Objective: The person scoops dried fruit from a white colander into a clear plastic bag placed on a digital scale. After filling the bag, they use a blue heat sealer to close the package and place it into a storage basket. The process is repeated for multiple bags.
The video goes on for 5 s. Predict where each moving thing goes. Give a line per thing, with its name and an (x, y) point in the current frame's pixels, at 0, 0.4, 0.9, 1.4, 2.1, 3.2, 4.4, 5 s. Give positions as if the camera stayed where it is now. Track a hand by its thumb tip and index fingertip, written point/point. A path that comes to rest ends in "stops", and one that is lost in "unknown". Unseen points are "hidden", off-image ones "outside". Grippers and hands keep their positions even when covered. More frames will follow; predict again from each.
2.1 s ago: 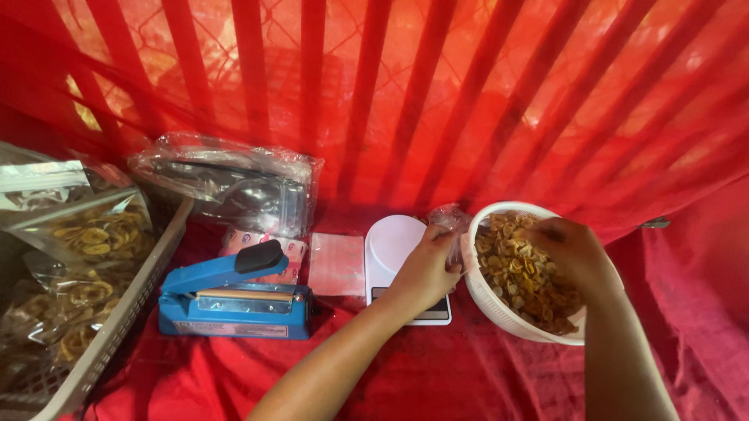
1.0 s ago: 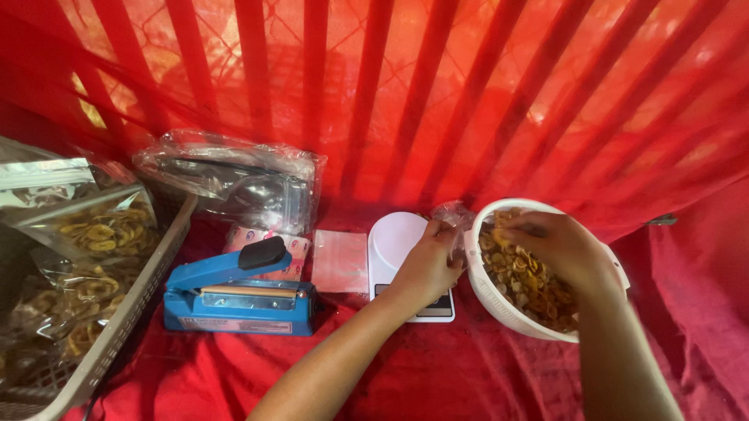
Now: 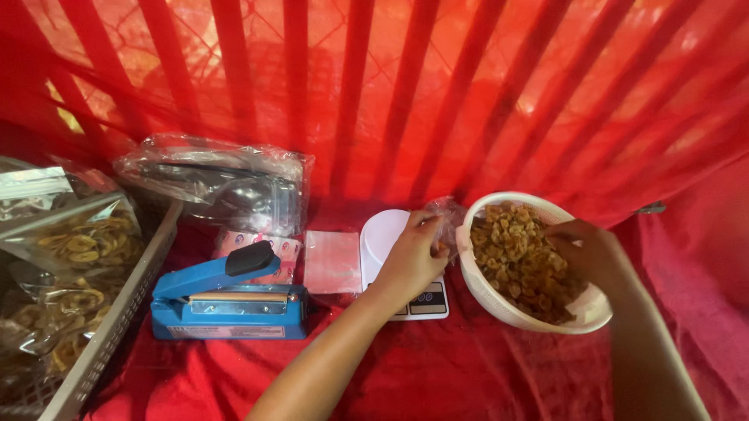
right hand: (552, 244)/(550, 232) (544, 237)/(544, 224) (543, 259)/(533, 244) (540, 250)/(543, 239) (528, 260)/(533, 251) (511, 225)/(509, 203) (518, 266)/(521, 261) (497, 238)/(500, 233)

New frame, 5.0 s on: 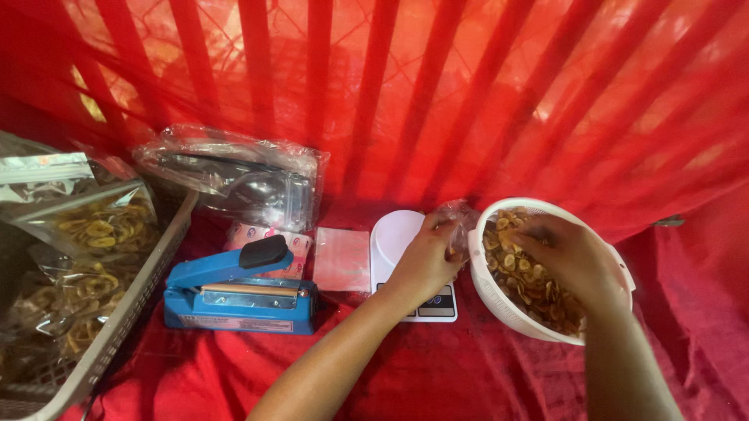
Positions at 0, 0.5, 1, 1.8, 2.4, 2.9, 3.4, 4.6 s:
left hand: (461, 259)/(463, 221) (456, 253)/(454, 217) (460, 258)/(457, 222) (458, 255)/(460, 206) (459, 251)/(461, 204) (459, 252)/(457, 217) (458, 256)/(458, 218) (466, 258)/(463, 237)
right hand: (514, 243)/(517, 238) (532, 239)/(529, 231) (516, 224)/(512, 215) (531, 217)/(531, 213) (514, 246)/(516, 243) (509, 260)/(508, 254) (527, 242)/(528, 241) (507, 242)/(513, 235)

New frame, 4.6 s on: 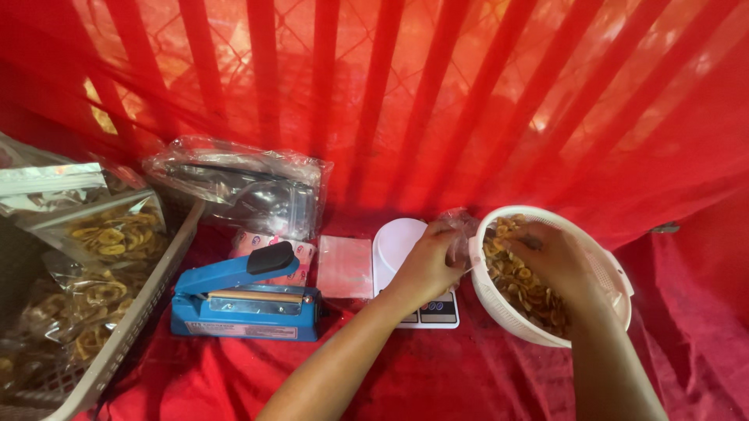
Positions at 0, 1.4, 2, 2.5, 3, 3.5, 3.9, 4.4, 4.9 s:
small clear plastic bag: (459, 247) (426, 235) (437, 252) (438, 260) (425, 253) (422, 252) (414, 249) (420, 256) (424, 257)
left hand: (468, 262)/(464, 242) (419, 237)/(433, 222) (428, 260)/(434, 251) (434, 240)/(447, 225) (404, 283)/(427, 267) (418, 304)/(427, 299) (405, 288)/(415, 260) (402, 293)/(416, 262) (406, 295)/(426, 273)
right hand: (507, 247)/(513, 240) (443, 253)/(433, 239) (503, 257)/(495, 238) (481, 279)/(471, 269) (438, 270)/(435, 257) (452, 288)/(436, 266) (430, 273)/(424, 260) (450, 273)/(446, 264) (516, 278)/(507, 263)

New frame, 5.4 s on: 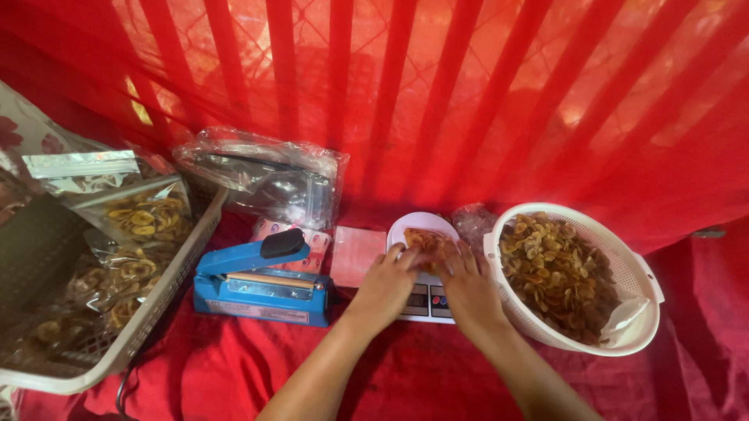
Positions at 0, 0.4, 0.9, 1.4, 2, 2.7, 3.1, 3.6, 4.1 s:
small clear plastic bag: (428, 247) (434, 268) (437, 278) (458, 208) (436, 198) (457, 204) (452, 213) (428, 224) (297, 284)
left hand: (407, 282)/(410, 275) (402, 254)/(412, 238) (423, 274)/(413, 261) (445, 189)/(444, 141) (414, 181)/(406, 155) (427, 183)/(438, 190) (433, 190)/(441, 193) (405, 204)/(413, 207) (284, 319)/(281, 294)
right hand: (454, 281)/(439, 256) (462, 258)/(470, 263) (466, 275)/(469, 271) (478, 223)/(479, 199) (461, 204)/(460, 200) (497, 203)/(488, 196) (493, 198)/(486, 194) (460, 200)/(444, 196) (297, 255)/(288, 248)

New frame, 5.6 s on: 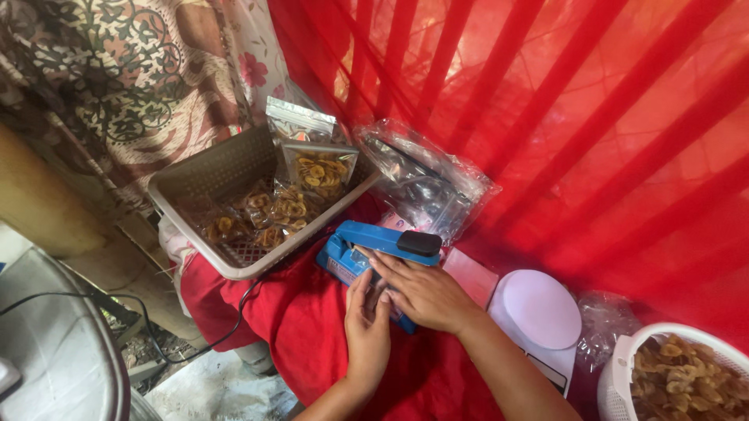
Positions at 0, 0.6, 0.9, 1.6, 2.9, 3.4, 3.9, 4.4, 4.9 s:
left hand: (385, 295)/(370, 270) (378, 288)/(365, 267) (383, 292)/(363, 268) (385, 295)/(357, 263) (385, 295)/(353, 261) stops
right hand: (389, 293)/(376, 254) (389, 306)/(373, 260) (396, 326)/(388, 277) (407, 322)/(404, 276) (380, 275)/(363, 244) (410, 307)/(394, 272) (415, 265)/(409, 235) (415, 293)/(410, 265) (419, 290)/(410, 268)

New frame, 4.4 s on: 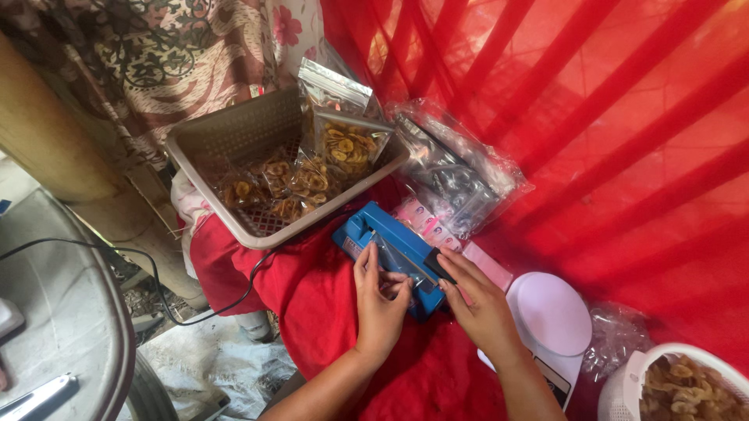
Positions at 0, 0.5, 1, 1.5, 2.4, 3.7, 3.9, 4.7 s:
left hand: (407, 282)/(371, 240) (407, 284)/(372, 241) (405, 286)/(371, 242) (408, 284)/(373, 240) (411, 278)/(373, 235) (391, 265)/(393, 274) (398, 262)/(398, 275) (408, 266)/(405, 281)

